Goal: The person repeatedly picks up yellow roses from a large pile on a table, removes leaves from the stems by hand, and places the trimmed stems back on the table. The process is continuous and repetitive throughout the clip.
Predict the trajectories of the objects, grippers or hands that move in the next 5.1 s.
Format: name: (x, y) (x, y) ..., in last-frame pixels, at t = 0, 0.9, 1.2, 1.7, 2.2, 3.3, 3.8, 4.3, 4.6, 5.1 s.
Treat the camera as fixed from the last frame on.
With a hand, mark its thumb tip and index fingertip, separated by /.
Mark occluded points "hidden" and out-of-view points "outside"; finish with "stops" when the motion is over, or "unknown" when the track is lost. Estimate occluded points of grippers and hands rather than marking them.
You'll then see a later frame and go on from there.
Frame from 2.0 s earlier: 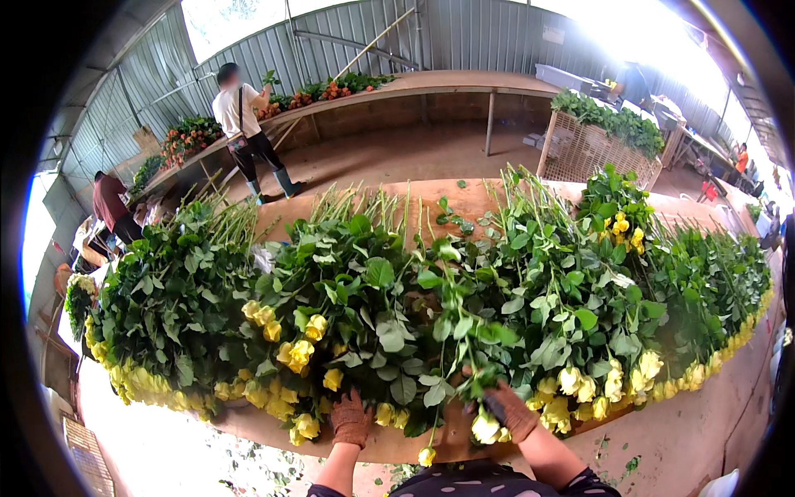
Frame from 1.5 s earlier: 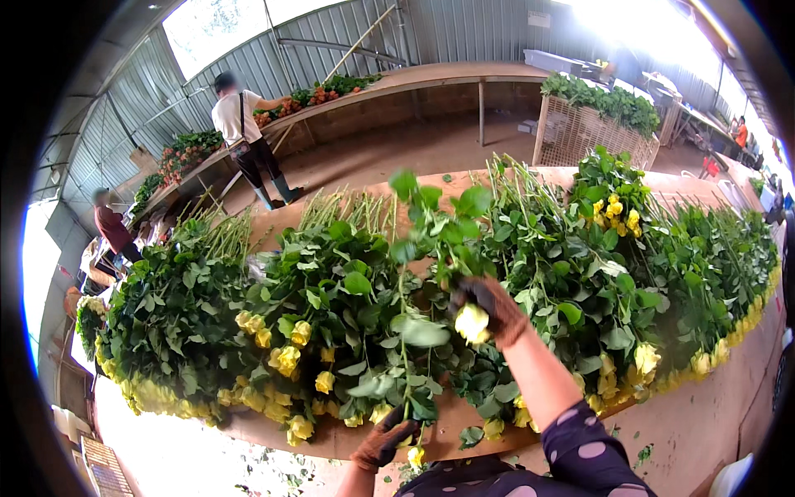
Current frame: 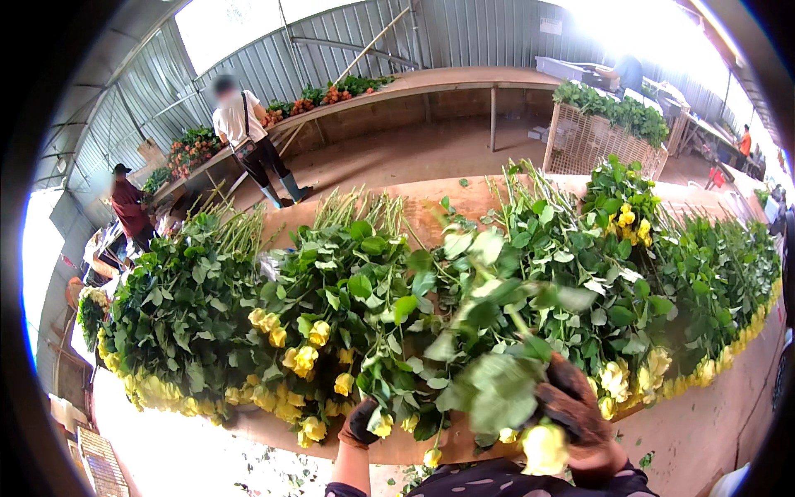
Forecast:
yellow rose with leafy stem: (395, 354) (429, 358) (393, 300) (415, 337) (464, 339) (655, 284) (758, 268) hidden hidden hidden
yellow rose with leafy stem: hidden (490, 328) (500, 339) (562, 315) hidden hidden hidden hidden hidden hidden
yellow rose with leafy stem: hidden hidden hidden hidden hidden hidden hidden (445, 350) (492, 332) (581, 292)
left hand: (371, 402)/(380, 392) (439, 441)/(437, 423) (401, 418)/(402, 402) (421, 406)/(408, 390) (411, 400)/(402, 388) (440, 427)/(445, 425) (425, 432)/(428, 427) (441, 434)/(451, 432) (423, 401)/(410, 386) (401, 396)/(388, 370)
right hand: (541, 385)/(529, 346) (499, 383)/(506, 358) (513, 374)/(507, 357) (572, 360)/(577, 335) (483, 413)/(478, 402) (648, 391)/(653, 370) (765, 314)/(764, 304) (683, 360)/(674, 347) (510, 387)/(501, 367) (516, 393)/(523, 366)

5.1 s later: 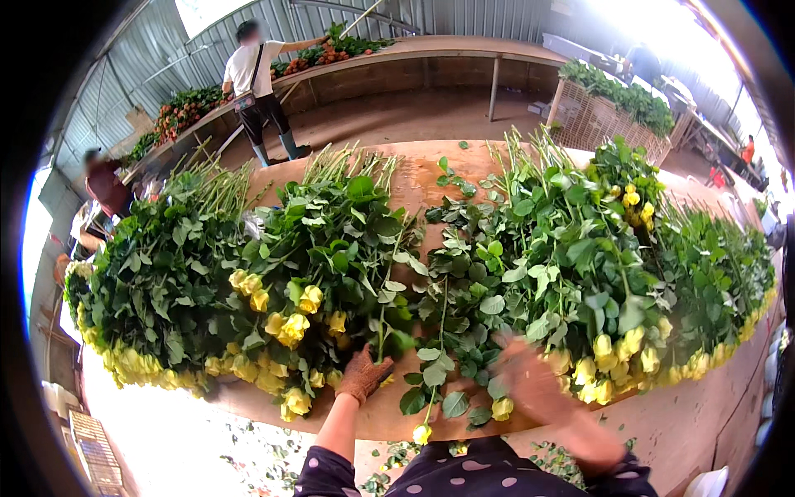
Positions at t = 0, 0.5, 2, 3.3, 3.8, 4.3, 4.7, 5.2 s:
yellow rose with leafy stem: (441, 348) (442, 328) (697, 243) hidden hidden hidden hidden hidden
yellow rose with leafy stem: (385, 304) (406, 324) (682, 248) hidden hidden hidden hidden hidden
yellow rose with long stem: hidden hidden hidden (392, 295) (374, 311) (361, 332) (377, 327) (394, 312)
yellow rose with leafy stem: hidden hidden hidden hidden (435, 319) (480, 318) (498, 313) (521, 310)
left hand: (394, 365)/(381, 336) (408, 391)/(408, 379) (382, 340)/(360, 311) (431, 388)/(406, 361) (403, 410)/(401, 396) (384, 419)/(383, 401) (407, 412)/(403, 394) (422, 385)/(398, 369)
right hand: (522, 369)/(529, 340) (442, 387)/(438, 369) (685, 261)/(681, 241) (428, 354)/(455, 316) (428, 381)/(436, 374) (494, 361)/(488, 352) (505, 359)/(501, 339) (521, 368)/(534, 348)

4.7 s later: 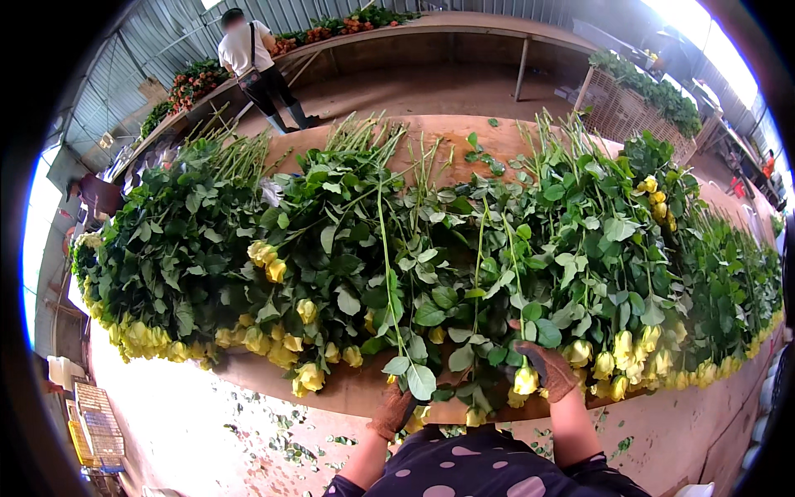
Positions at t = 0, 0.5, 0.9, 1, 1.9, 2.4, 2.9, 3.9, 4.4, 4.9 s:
yellow rose with long stem: (391, 304) (409, 290) (375, 309) (387, 311) (343, 321) (397, 298) (442, 290) (373, 290) (414, 290) hidden
yellow rose with leafy stem: (518, 298) (541, 297) hidden hidden hidden hidden hidden hidden hidden hidden
yellow rose with leafy stem: (476, 323) (476, 323) (464, 318) (490, 289) (470, 277) (431, 281) hidden hidden hidden hidden
yellow rose with leafy stem: hidden hidden hidden hidden hidden hidden (478, 280) (508, 273) (488, 284) (726, 232)
left hand: (417, 394)/(415, 375) (435, 367)/(410, 349) (407, 393)/(405, 379) (403, 399)/(403, 383) (355, 389)/(357, 367) (412, 380)/(417, 359) (436, 378)/(440, 363) (426, 391)/(430, 377) (425, 359)/(428, 346) (398, 323)/(395, 319)
right hand: (522, 346)/(520, 326) (537, 356)/(552, 337) (484, 376)/(491, 344) (482, 378)/(484, 346) (474, 360)/(477, 327) (428, 357)/(427, 334) (473, 355)/(465, 345) (495, 389)/(485, 368) (501, 358)/(492, 351) (707, 296)/(702, 281)

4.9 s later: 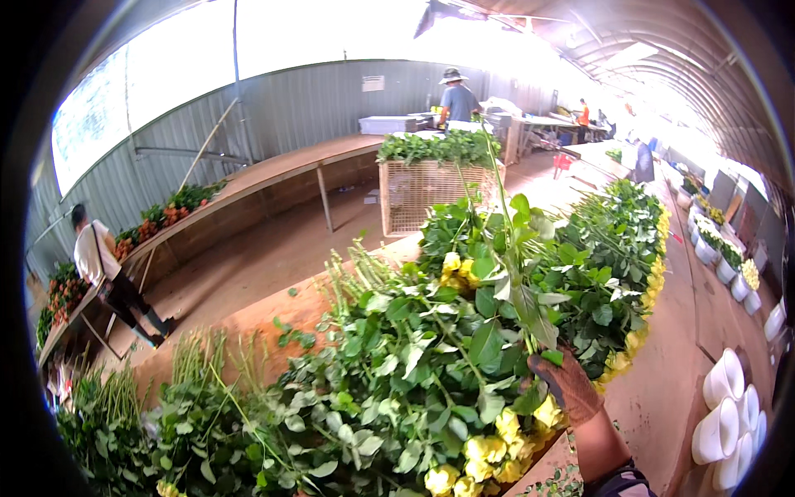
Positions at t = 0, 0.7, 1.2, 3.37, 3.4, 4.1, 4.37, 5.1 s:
yellow rose with leafy stem: (519, 280) (621, 267) (676, 256) hidden hidden hidden hidden hidden
yellow rose with short stem: hidden hidden hidden (476, 259) (480, 234) hidden hidden hidden
bunch of yellow roses: hidden hidden hidden (256, 468) (254, 467) (253, 478) (280, 495) outside
yellow rose with leafy stem: hidden hidden hidden hidden hidden hidden (310, 476) (333, 474)
left hand: outside outside outside/(288, 495) outside outside outside outside outside
right hand: (530, 360)/(519, 346) (640, 315)/(640, 306) (686, 303)/(686, 290) (476, 251)/(486, 236) (476, 234)/(489, 218) outside/(287, 483) outside/(342, 491) outside

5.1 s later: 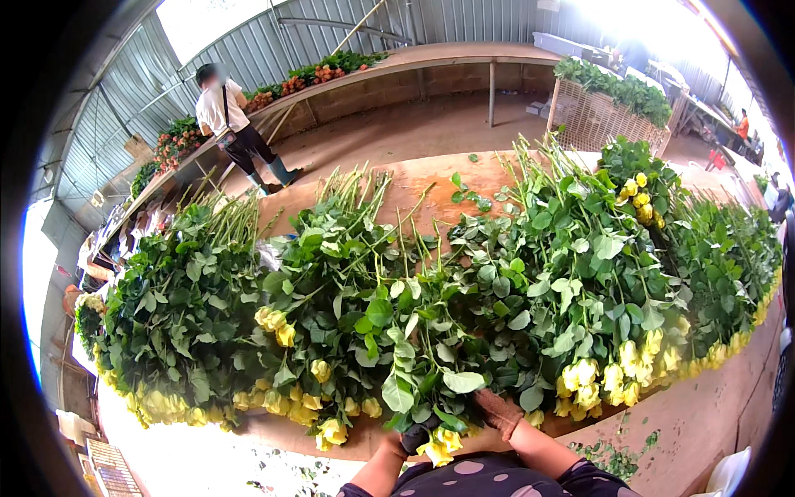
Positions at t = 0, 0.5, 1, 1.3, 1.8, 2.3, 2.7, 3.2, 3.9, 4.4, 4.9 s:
bunch of yellow roses: (416, 354) (416, 353) (430, 359) (425, 362) (442, 360) (447, 358) (418, 359) (459, 349) (490, 337) (691, 292) (743, 280)
yellow rose with leafy stem: (466, 342) (483, 321) hidden hidden hidden hidden hidden hidden hidden hidden hidden
left hand: (435, 415)/(437, 396) (414, 426)/(419, 410) (442, 424)/(441, 400) (439, 423)/(442, 400) (451, 418)/(453, 400) (449, 420)/(456, 406) (422, 414)/(436, 404) (462, 419)/(459, 415) (452, 418)/(439, 409) (452, 407)/(457, 402) (475, 424)/(454, 411)
right hand: (464, 404)/(458, 381) (517, 383)/(506, 380) (460, 414)/(449, 394) (455, 414)/(463, 377) (469, 411)/(457, 389) (476, 400)/(467, 393) (510, 376)/(502, 384) (478, 420)/(469, 407) (497, 444)/(494, 411) (682, 386)/(681, 361) (730, 346)/(734, 331)

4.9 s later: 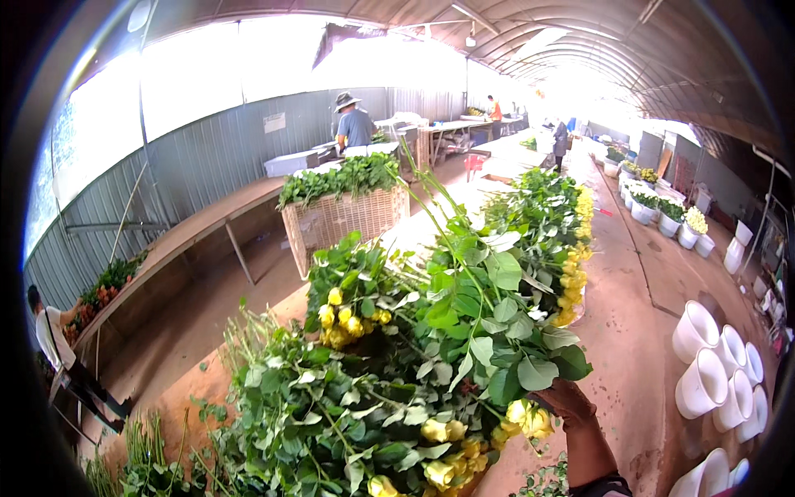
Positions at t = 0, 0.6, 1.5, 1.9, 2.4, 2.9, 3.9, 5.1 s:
bunch of yellow roses: (497, 311) (601, 229) hidden hidden hidden hidden hidden hidden
yellow rose with leafy stem: hidden hidden outside outside (337, 395) (490, 211) hidden hidden
right hand: (526, 393)/(524, 368) (619, 288)/(629, 261) (512, 362)/(491, 345) outside (404, 482)/(392, 459) (538, 229)/(539, 212) outside outside

